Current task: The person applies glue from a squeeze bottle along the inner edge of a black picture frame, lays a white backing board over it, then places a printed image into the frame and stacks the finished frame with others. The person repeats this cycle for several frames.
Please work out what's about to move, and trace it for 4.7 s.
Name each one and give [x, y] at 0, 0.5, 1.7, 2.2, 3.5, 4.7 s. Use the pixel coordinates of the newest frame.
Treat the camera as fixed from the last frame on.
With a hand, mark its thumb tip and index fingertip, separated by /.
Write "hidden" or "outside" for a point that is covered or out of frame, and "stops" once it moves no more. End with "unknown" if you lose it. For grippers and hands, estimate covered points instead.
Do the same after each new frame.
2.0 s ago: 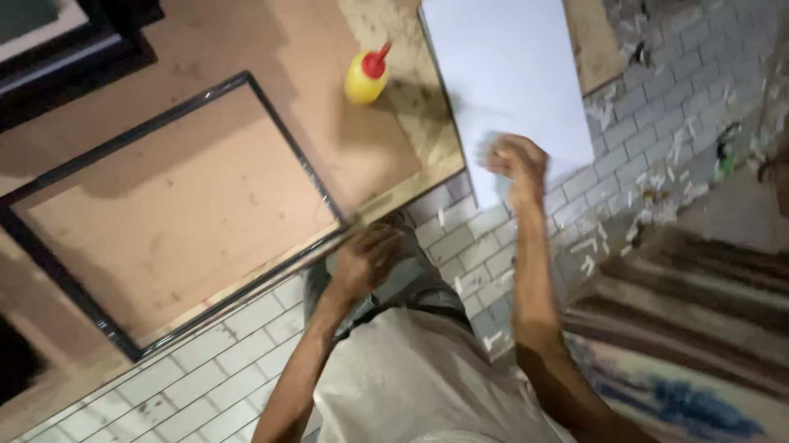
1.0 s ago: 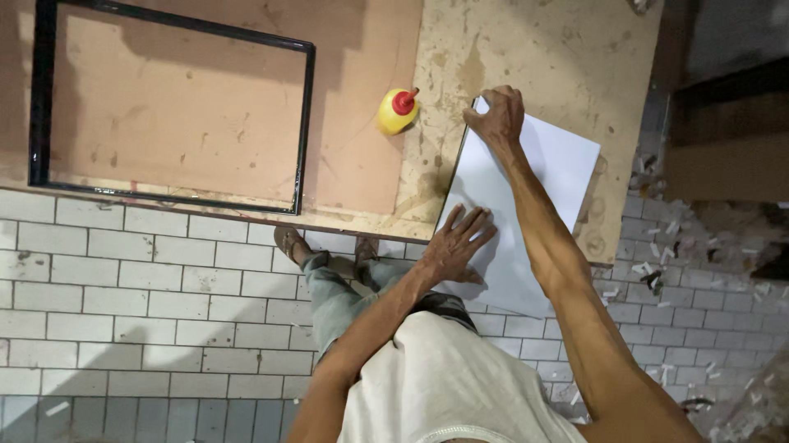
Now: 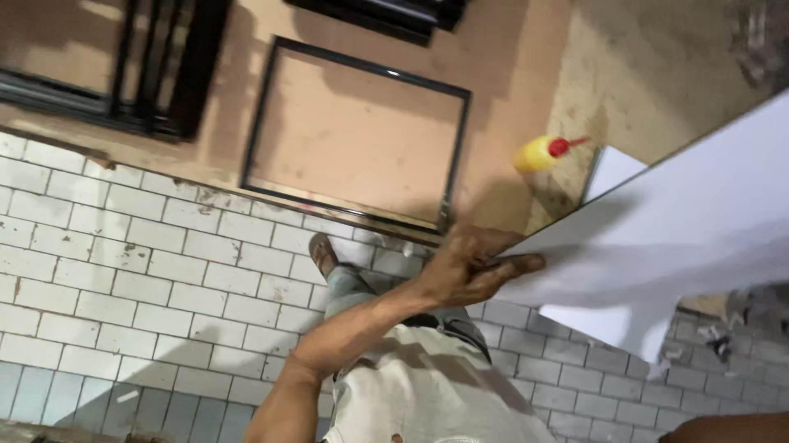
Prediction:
black picture frame: [357, 135] [357, 135] [357, 135] [355, 131] [369, 137] [374, 148]
vase print board: [672, 221] [406, 154] [372, 138] [361, 137] [371, 138] [375, 149]
left hand: [534, 267]/[537, 253] [379, 220]/[383, 199] [290, 204]/[253, 163] [285, 202]/[250, 164] [318, 145]/[290, 100] [278, 160]/[279, 156]
right hand: [704, 258]/[725, 227] [560, 224]/[567, 177] [464, 198]/[480, 163] [448, 198]/[464, 167] [448, 150]/[472, 108] [457, 194]/[462, 187]

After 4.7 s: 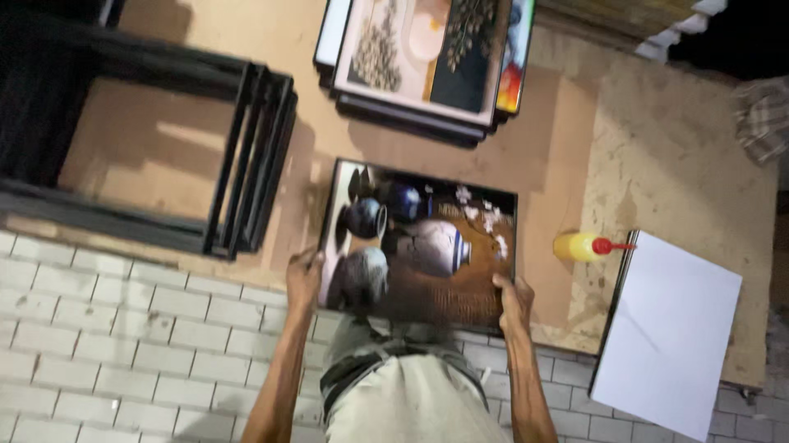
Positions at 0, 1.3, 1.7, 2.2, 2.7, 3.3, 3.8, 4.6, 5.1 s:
yellow glue bottle with red nozzle: [582, 246] [582, 246] [582, 246] [589, 243] [653, 242] [622, 259] [440, 237] [353, 254] [361, 220]
black picture frame: [419, 244] [436, 26] [427, 55] stops
vase print board: [419, 244] [436, 27] [438, 67] stops
black picture frame: [111, 141] [111, 141] [111, 141] [108, 142] [280, 216] [404, 218] [418, 234] stops
left hand: [322, 253]/[321, 247] [328, 24]/[307, 11] [275, 201]/[241, 176] [209, 217]/[201, 215] [391, 306]/[387, 289] [484, 305]/[485, 280] [341, 267]/[291, 258] [361, 285]/[321, 266] [362, 290]/[326, 273]
right hand: [496, 276]/[498, 266] [534, 99]/[529, 100] [587, 243]/[548, 217] [608, 250]/[595, 215] [664, 244]/[639, 216] [615, 260]/[613, 237] [445, 241]/[439, 220] [370, 258]/[370, 239] [380, 230]/[379, 209]

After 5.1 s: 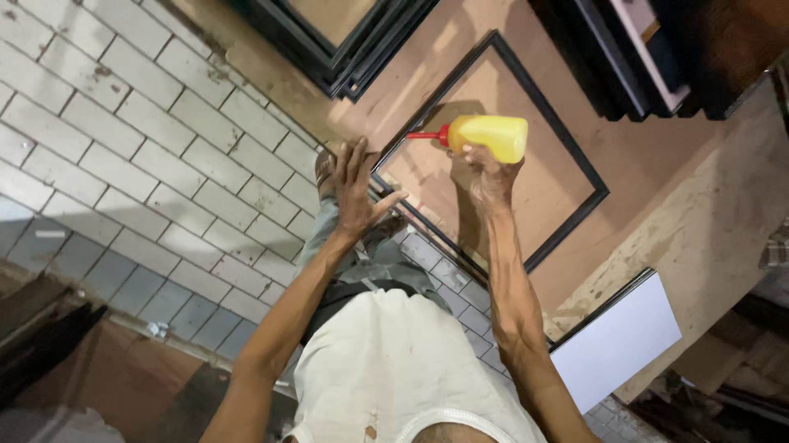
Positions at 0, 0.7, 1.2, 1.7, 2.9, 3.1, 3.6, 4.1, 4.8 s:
yellow glue bottle with red nozzle: [485, 137] [539, 77] [610, 182] [623, 219] [487, 237] [437, 163] [485, 227] [580, 283] [615, 259]
left hand: [403, 194]/[377, 156] [403, 198]/[373, 158] [388, 192]/[355, 146] [384, 182]/[357, 152] [403, 207]/[370, 151] [408, 208]/[370, 151] [403, 205]/[368, 149] [417, 231]/[421, 212] [488, 310]/[500, 302]
right hand: [469, 149]/[481, 125] [521, 70]/[549, 51] [578, 171]/[612, 159] [599, 204]/[629, 199] [465, 246]/[484, 215] [418, 170]/[431, 146] [457, 231]/[469, 214] [585, 282]/[582, 271] [595, 347]/[594, 341]

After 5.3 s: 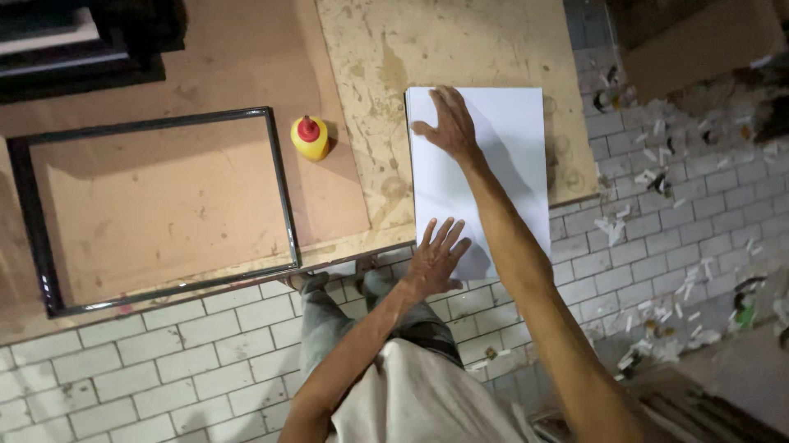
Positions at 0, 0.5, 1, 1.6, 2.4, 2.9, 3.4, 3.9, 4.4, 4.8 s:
orchid print board: [481, 182] [481, 182] [481, 182] [484, 177] [490, 169] [526, 132] outside outside outside outside
left hand: [461, 288]/[467, 240] [462, 287]/[472, 228] [462, 286]/[472, 228] [470, 289]/[481, 225] [476, 286]/[485, 223] [469, 279]/[462, 232] [24, 425]/[126, 369] outside outside outside
right hand: [401, 116]/[424, 72] [403, 110]/[412, 81] [397, 104]/[405, 78] [529, 70]/[544, 91] [526, 61]/[537, 70] [543, 18]/[545, 29] outside outside outside outside

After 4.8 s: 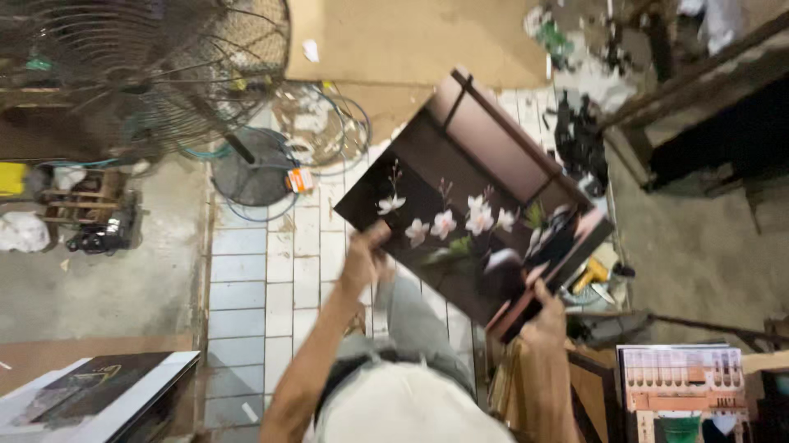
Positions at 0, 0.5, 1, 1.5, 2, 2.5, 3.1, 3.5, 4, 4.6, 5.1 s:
orchid print board: [475, 207] [450, 18] outside outside outside outside outside outside outside [423, 271] outside
left hand: [387, 226]/[396, 216] [358, 52]/[356, 35] outside outside outside outside outside outside outside [511, 242]/[498, 249] outside
right hand: [538, 282]/[535, 278] [531, 46]/[524, 42] outside outside outside outside outside outside [437, 11]/[439, 19] [331, 250]/[322, 274] outside

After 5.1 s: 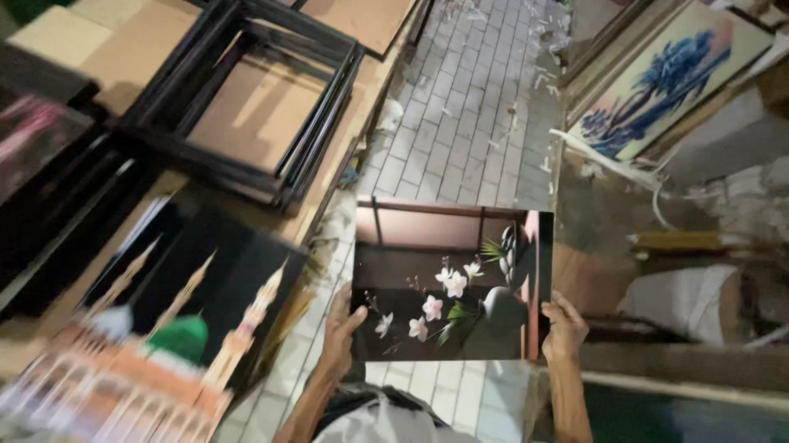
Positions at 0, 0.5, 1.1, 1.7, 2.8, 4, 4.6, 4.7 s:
black picture frame: hidden outside outside [353, 15] [349, 22] outside outside outside
orchid print board: [451, 281] [467, 96] [360, 26] [348, 39] [343, 44] outside outside outside
left hand: [364, 312]/[357, 285] [419, 123]/[391, 112] [360, 64]/[328, 71] [347, 74]/[316, 85] [355, 99]/[349, 104] outside/[240, 11] outside outside
right hand: [546, 298]/[553, 283] [547, 101]/[549, 92] outside [383, 15]/outside [404, 23]/[397, 25] outside outside outside

